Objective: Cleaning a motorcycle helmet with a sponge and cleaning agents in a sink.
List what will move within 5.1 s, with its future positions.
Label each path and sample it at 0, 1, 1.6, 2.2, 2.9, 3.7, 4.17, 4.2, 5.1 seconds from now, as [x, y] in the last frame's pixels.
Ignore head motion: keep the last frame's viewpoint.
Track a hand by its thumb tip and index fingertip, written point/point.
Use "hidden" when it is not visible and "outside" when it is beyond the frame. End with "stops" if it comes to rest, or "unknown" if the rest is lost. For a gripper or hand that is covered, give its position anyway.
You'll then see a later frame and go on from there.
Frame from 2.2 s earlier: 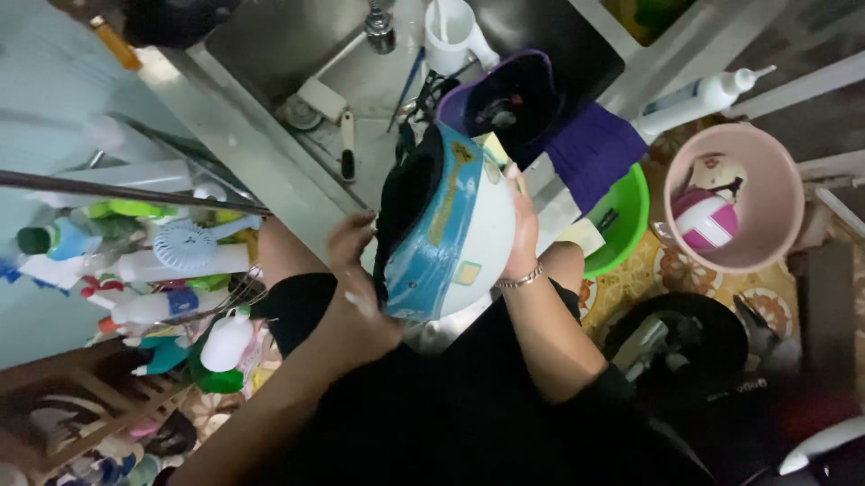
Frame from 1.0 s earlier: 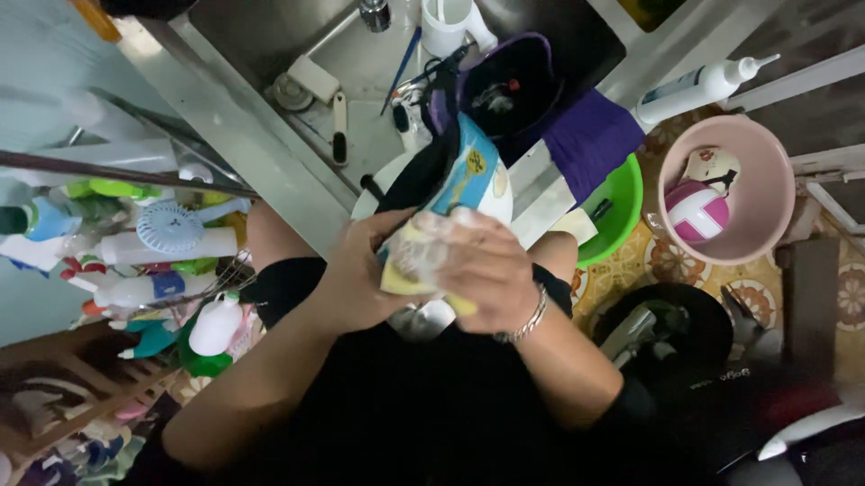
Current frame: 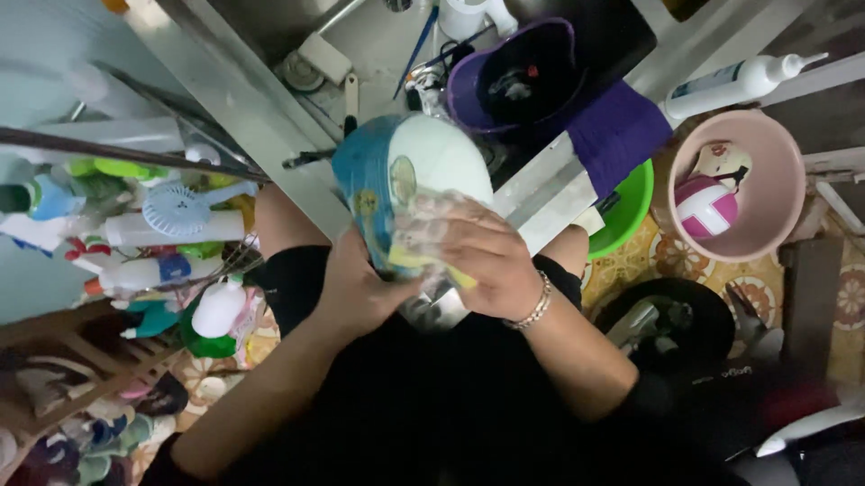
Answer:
white and blue helmet: [412, 189] [281, 169] [271, 194] [284, 185] [283, 199] [299, 173] [311, 191] [311, 188] [305, 153]
yellow sponge: [427, 251] [417, 86] [424, 54] stops
white brush with blue bristles: hidden hidden hidden hidden outside [437, 168] [444, 171] [445, 171] [461, 177]
orange and white brush with dark bristles: [426, 119] [426, 119] [406, 102] [407, 114] [407, 114] [407, 114] hidden hidden hidden
left hand: [434, 277]/[425, 229] [242, 245]/[252, 190] [172, 230]/[210, 204] [184, 220]/[232, 185] [197, 191]/[233, 169] [210, 212]/[246, 176] [209, 225]/[251, 189] [211, 226]/[250, 190] [193, 197]/[233, 154]
right hand: [451, 262]/[443, 252] [437, 140]/[455, 133] [438, 129]/[446, 129] [463, 180]/[452, 178] outside [450, 156]/[443, 145] [412, 200]/[409, 187] [414, 201]/[413, 189] [491, 211]/[510, 207]

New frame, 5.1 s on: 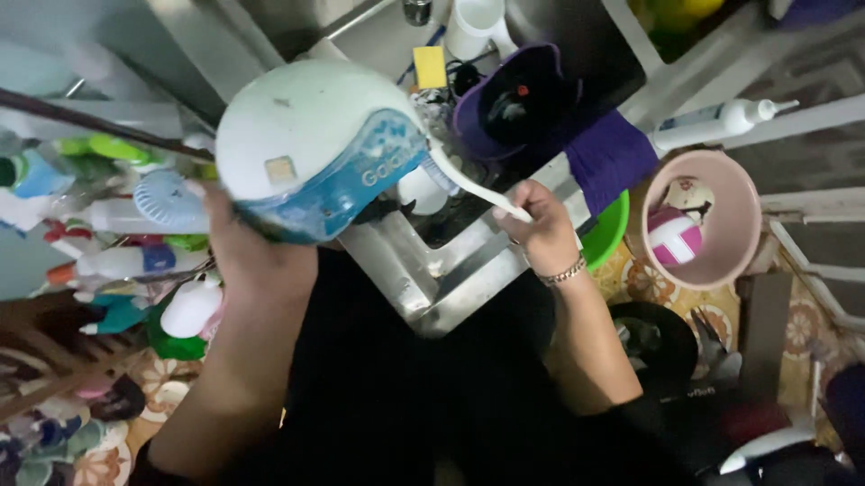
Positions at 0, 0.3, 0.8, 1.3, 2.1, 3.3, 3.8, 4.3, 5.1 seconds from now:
white and blue helmet: [322, 149] [305, 132] [285, 144] [286, 139] [393, 164] [407, 167] [403, 166] [397, 161] [388, 167]
white brush with blue bristles: [466, 182] [448, 191] [426, 172] [489, 167] [492, 194] [469, 216] [443, 230] [447, 211] [450, 210]
left hand: [210, 183]/[251, 144] [182, 167]/[224, 123] [212, 186]/[259, 130] [210, 181]/[260, 137] [376, 202]/[407, 181] [378, 204]/[411, 182] [370, 205]/[410, 184] [350, 197]/[370, 162] [332, 213]/[355, 178]
right hand: [494, 216]/[511, 213] [481, 215]/[496, 219] [427, 175]/[431, 170] [496, 191]/[495, 179] [489, 226]/[493, 196] [483, 240]/[487, 208] [483, 237]/[477, 216] [467, 236]/[465, 221] [460, 237]/[466, 208]

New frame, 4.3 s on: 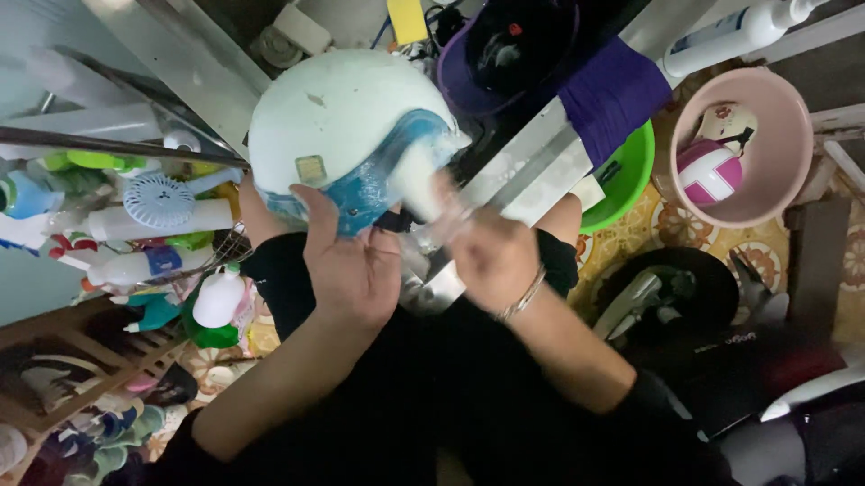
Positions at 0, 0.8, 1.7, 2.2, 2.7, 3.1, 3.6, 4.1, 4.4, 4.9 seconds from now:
white and blue helmet: [354, 142] [348, 149] [356, 146] [360, 142] [362, 141] [372, 148] [373, 149] [360, 144] [385, 132] [410, 201]
white brush with blue bristles: [424, 189] [428, 187] [433, 195] [420, 213] [425, 215] [468, 161] [446, 196] [434, 212] [538, 141] [524, 167]
left hand: [303, 190]/[327, 146] [289, 209]/[316, 165] [317, 187]/[355, 152] [335, 177]/[373, 148] [347, 178]/[379, 144] [325, 183]/[389, 158] [349, 183]/[405, 168] [363, 176]/[388, 169] [404, 204]/[348, 126] [443, 236]/[451, 179]
right hand: [449, 215]/[446, 198] [441, 217]/[446, 183] [458, 221]/[463, 210] [458, 222]/[453, 195] [450, 227]/[457, 212] [475, 205]/[472, 182] [471, 220]/[463, 204] [467, 225]/[463, 198] [536, 186]/[549, 134] [540, 192]/[540, 142]

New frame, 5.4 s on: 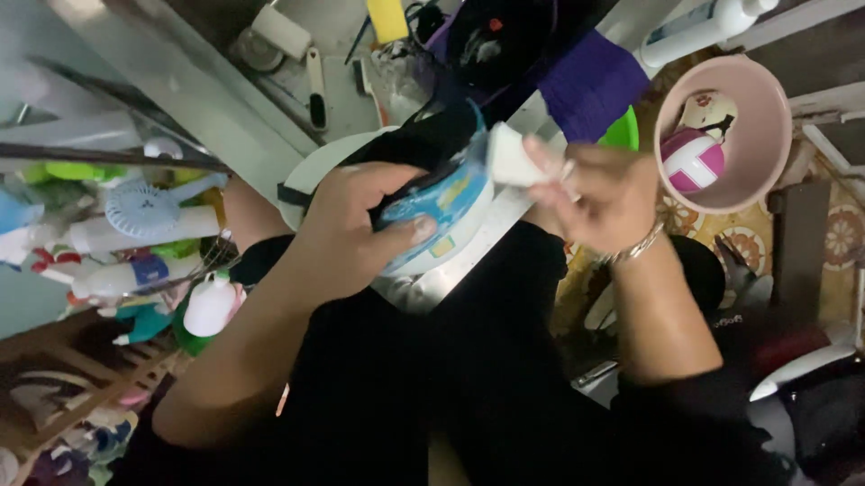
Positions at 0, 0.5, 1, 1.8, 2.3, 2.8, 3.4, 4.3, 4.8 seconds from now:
white and blue helmet: [406, 192] [397, 176] [398, 181] [381, 183] [346, 161] [346, 167] [325, 147] [402, 167] [436, 172]
white brush with blue bristles: [519, 161] [463, 225] [482, 202] [490, 143] [422, 184] [433, 145] [455, 140] [488, 133] [490, 144]
left hand: [423, 225]/[429, 189] [448, 236]/[448, 179] [438, 237]/[433, 181] [346, 266]/[357, 210] [387, 260]/[347, 185] [380, 268]/[353, 196] [329, 253]/[312, 183] [384, 214]/[384, 190] [417, 182]/[414, 198]
right hand: [522, 197]/[528, 176] [498, 241]/[490, 205] [497, 219]/[496, 177] [488, 186]/[489, 145] [433, 226]/[426, 185] [443, 195]/[437, 173] [430, 133]/[444, 136] [512, 180]/[501, 130] [514, 183]/[501, 161]

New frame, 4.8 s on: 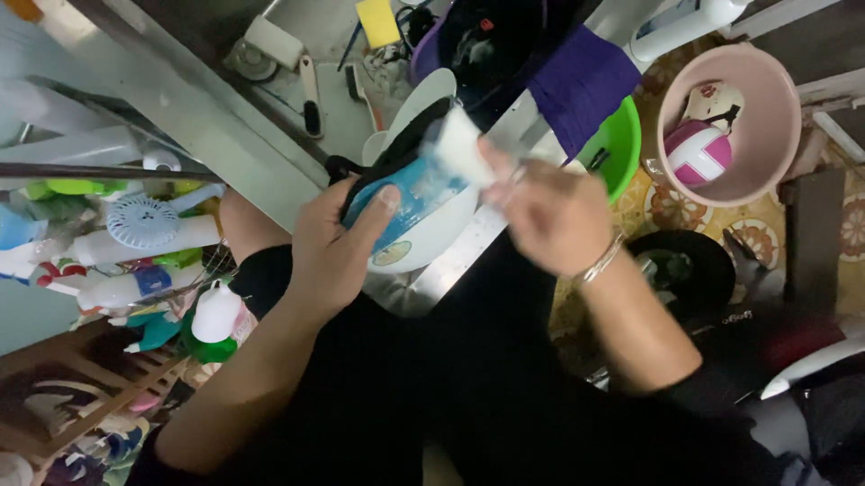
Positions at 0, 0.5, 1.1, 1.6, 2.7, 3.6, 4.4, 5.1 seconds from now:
white and blue helmet: [412, 182] [418, 177] [417, 178] [422, 180] [423, 179] [419, 177] [419, 171] [420, 167]
white brush with blue bristles: [466, 151] [490, 132] [489, 154] [479, 157] [453, 207] [472, 178] [471, 200] [463, 213]
left hand: [392, 193]/[393, 209] [394, 195]/[402, 200] [396, 197]/[400, 204] [385, 197]/[396, 206] [363, 187]/[377, 235] [364, 192]/[377, 242] [376, 197]/[380, 245] [410, 212]/[398, 224]
right hand: [493, 190]/[478, 168] [512, 163]/[501, 129] [516, 180]/[500, 157] [523, 182]/[507, 169] [503, 211]/[481, 212] [510, 203]/[496, 200] [518, 227]/[505, 231] [509, 244]/[488, 229]

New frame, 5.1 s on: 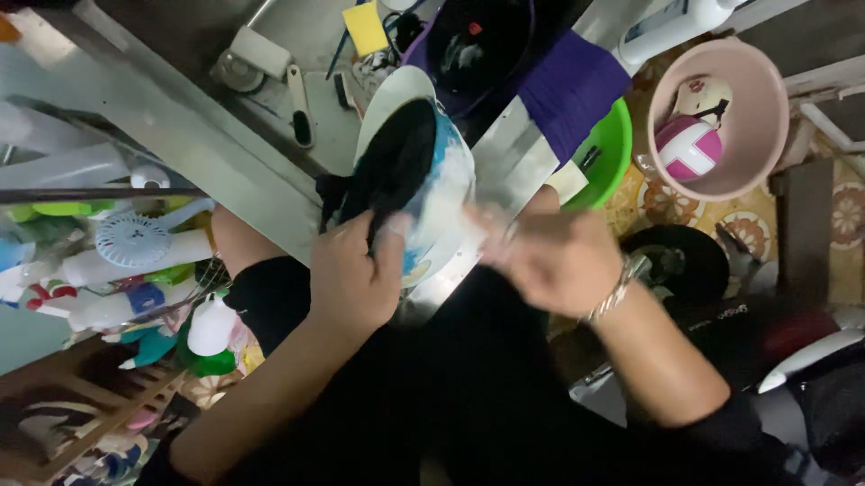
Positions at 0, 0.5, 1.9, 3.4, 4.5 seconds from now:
white brush with blue bristles: [454, 220] [484, 200] [474, 217] [494, 176] hidden
white squeeze bottle with nozzle: [676, 23] [676, 23] [676, 23] [676, 23] [700, 98]
left hand: [400, 221]/[390, 233] [431, 261]/[400, 274] [425, 253]/[404, 257] [414, 260]/[405, 262] [402, 222]/[381, 234]
right hand: [501, 250]/[479, 236] [504, 245]/[500, 241] [511, 248]/[504, 247] [519, 205]/[509, 204] [616, 73]/[686, 32]

